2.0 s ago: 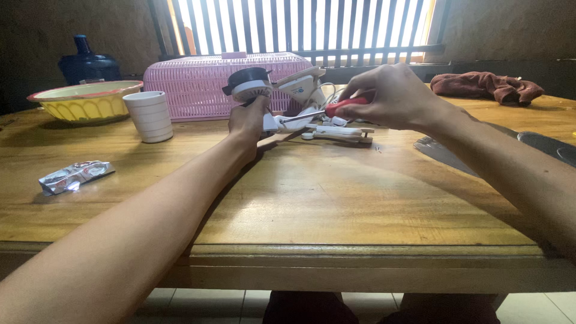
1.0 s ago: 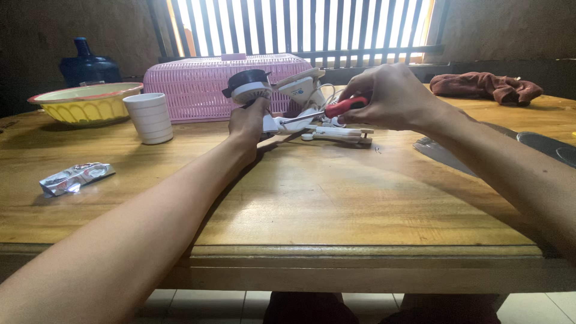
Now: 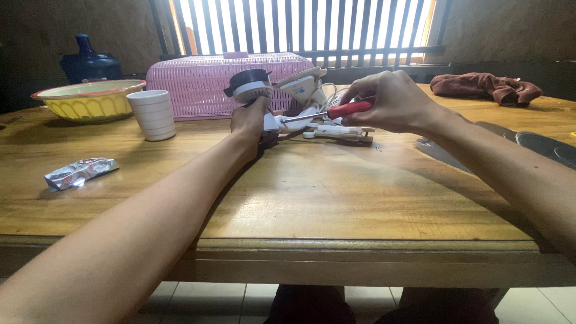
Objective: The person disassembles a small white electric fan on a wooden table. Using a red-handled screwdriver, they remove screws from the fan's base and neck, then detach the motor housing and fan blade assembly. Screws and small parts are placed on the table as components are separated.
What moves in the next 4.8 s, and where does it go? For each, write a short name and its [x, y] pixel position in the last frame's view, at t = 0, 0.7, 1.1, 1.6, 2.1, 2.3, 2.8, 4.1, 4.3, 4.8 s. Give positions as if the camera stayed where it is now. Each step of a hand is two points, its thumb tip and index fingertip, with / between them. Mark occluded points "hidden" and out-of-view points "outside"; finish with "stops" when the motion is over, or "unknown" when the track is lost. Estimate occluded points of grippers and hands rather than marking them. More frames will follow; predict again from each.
red-handled screwdriver: [333, 112] [331, 117] [331, 114] [331, 115] [329, 112] [328, 113] [330, 117] [332, 122] stops
left hand: [268, 100]/[271, 110] [269, 100]/[271, 113] [269, 103]/[268, 116] [271, 105]/[265, 113] [267, 108]/[262, 109] [267, 107]/[259, 106] [268, 104]/[266, 113] [274, 104]/[269, 109] [273, 102]/[267, 110] [277, 104]/[273, 110]
right hand: [343, 123]/[345, 104] [339, 126]/[356, 118] [341, 126]/[352, 108] [340, 125]/[345, 105] [341, 125]/[344, 106] [339, 118]/[349, 109] [341, 132]/[339, 112] [332, 126]/[348, 123] [338, 136]/[343, 117] [332, 137]/[339, 123]

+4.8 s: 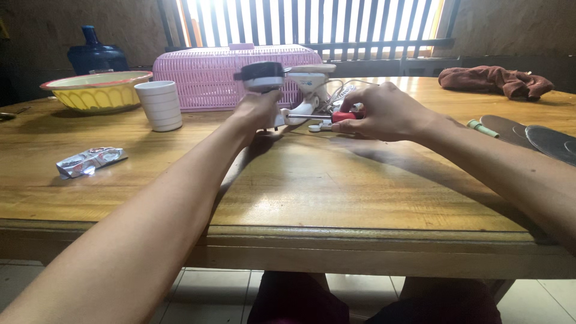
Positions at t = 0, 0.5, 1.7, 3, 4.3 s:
red-handled screwdriver: [336, 117] [336, 115] [333, 115] [326, 110] [327, 108]
white fan body with black-capped motor: [273, 93] [269, 95] [269, 95] [259, 93] [260, 94]
left hand: [281, 96]/[278, 103] [283, 112]/[274, 110] [277, 109]/[273, 110] [272, 106]/[268, 111] [273, 106]/[266, 108]
right hand: [337, 130]/[344, 116] [346, 114]/[341, 116] [332, 113]/[346, 118] [324, 117]/[321, 103] [337, 117]/[338, 107]

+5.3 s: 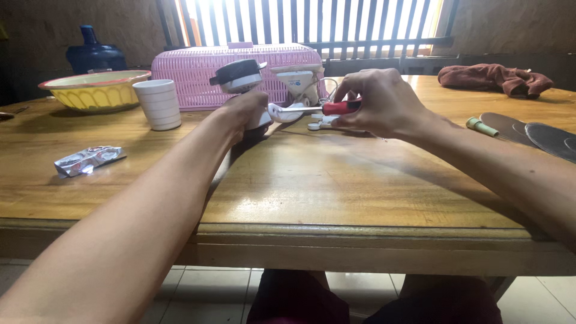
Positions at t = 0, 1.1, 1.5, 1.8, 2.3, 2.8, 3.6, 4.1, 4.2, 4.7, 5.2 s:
right hand: [334, 123]/[336, 99] [329, 104]/[341, 123] [333, 103]/[339, 123] [334, 102]/[340, 121] [333, 103]/[341, 123] [333, 117]/[337, 109] [321, 117]/[334, 103] [328, 109]/[336, 100] [327, 111]/[336, 103] [325, 116]/[336, 119] [334, 119]/[324, 105]

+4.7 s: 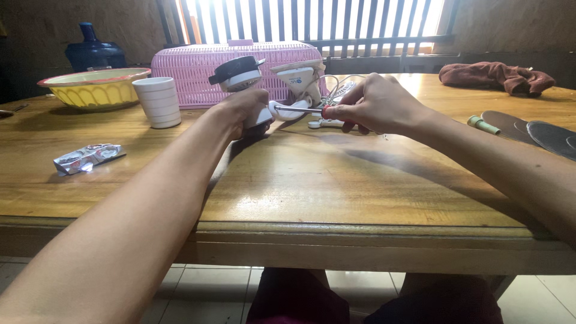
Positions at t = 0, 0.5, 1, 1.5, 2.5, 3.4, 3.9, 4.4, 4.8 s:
right hand: [326, 115]/[336, 117] [334, 118]/[325, 103] [337, 112]/[352, 129] [333, 110]/[338, 117] [331, 109]/[336, 104] [331, 108]/[333, 106] [330, 110]/[337, 106] stops

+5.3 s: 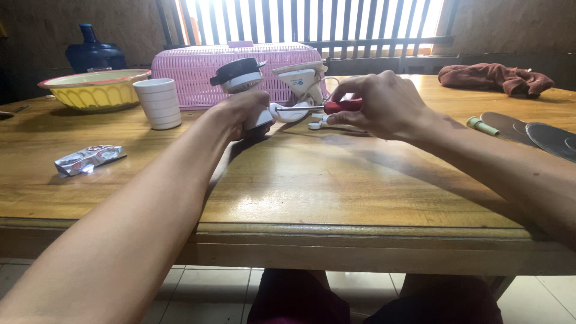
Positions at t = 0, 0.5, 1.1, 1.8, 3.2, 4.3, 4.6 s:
right hand: [332, 122]/[335, 106] [336, 119]/[337, 98] [333, 113]/[346, 108] [332, 110]/[340, 107] [330, 116]/[336, 107] [330, 107]/[344, 103] [334, 115]/[337, 97]

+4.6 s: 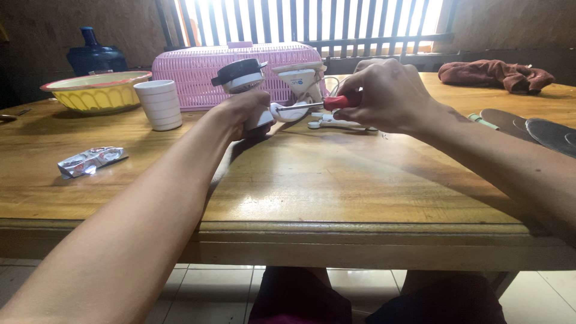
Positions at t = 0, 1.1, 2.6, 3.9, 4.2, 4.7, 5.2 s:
red-handled screwdriver: [328, 103] [330, 99] [329, 110] [327, 112] [326, 116] [328, 116] [330, 110]
left hand: [273, 106]/[272, 109] [272, 106]/[269, 107] [269, 101]/[262, 110] stops
right hand: [334, 114]/[338, 96] [337, 104]/[343, 90] [333, 123]/[342, 110] [330, 127]/[317, 109] [331, 112]/[329, 128] [325, 101]/[320, 123] [338, 81]/[327, 105]

